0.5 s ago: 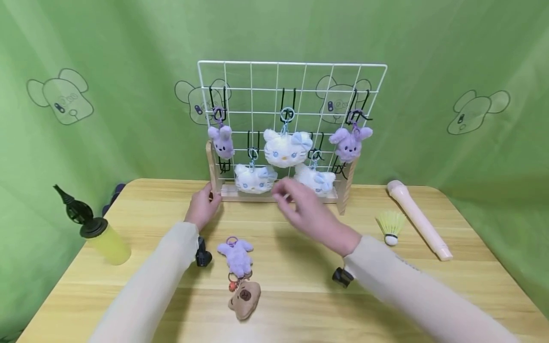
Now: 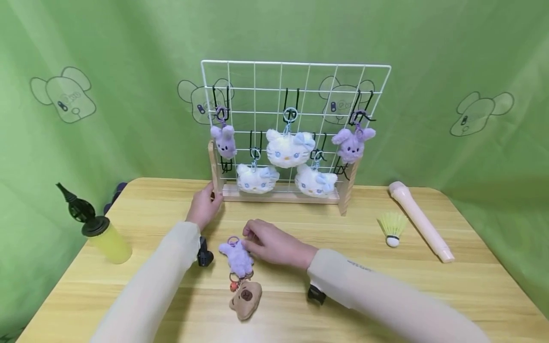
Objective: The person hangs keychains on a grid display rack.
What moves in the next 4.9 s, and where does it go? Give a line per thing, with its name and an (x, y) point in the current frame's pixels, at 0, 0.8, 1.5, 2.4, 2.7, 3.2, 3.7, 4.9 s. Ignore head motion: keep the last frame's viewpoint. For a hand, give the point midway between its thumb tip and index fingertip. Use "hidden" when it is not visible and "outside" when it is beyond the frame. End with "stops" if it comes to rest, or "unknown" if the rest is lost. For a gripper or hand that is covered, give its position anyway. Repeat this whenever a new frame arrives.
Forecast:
purple plush bunny keychain: (238, 257) (237, 257) (242, 259) (251, 246) (238, 226) (249, 210) (235, 203) (230, 190)
right hand: (257, 240) (241, 249) (243, 245) (253, 223) (253, 205) (255, 185) (245, 175) (247, 167)

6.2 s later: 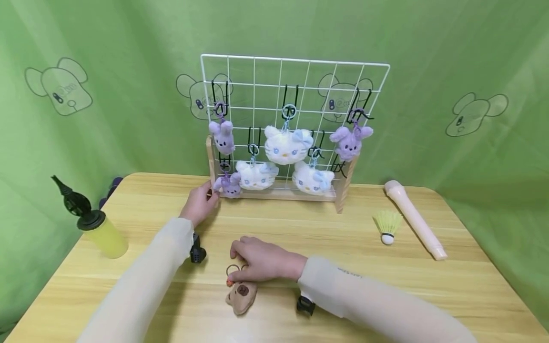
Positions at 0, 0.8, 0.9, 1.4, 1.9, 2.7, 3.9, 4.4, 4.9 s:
brown plush capybara keychain: (241, 295) (241, 298) (242, 298) (242, 298) (241, 297) (270, 272) (336, 200) stops
right hand: (246, 267) (246, 274) (246, 273) (248, 271) (257, 267) (291, 235) (359, 173) (358, 174) (359, 178)

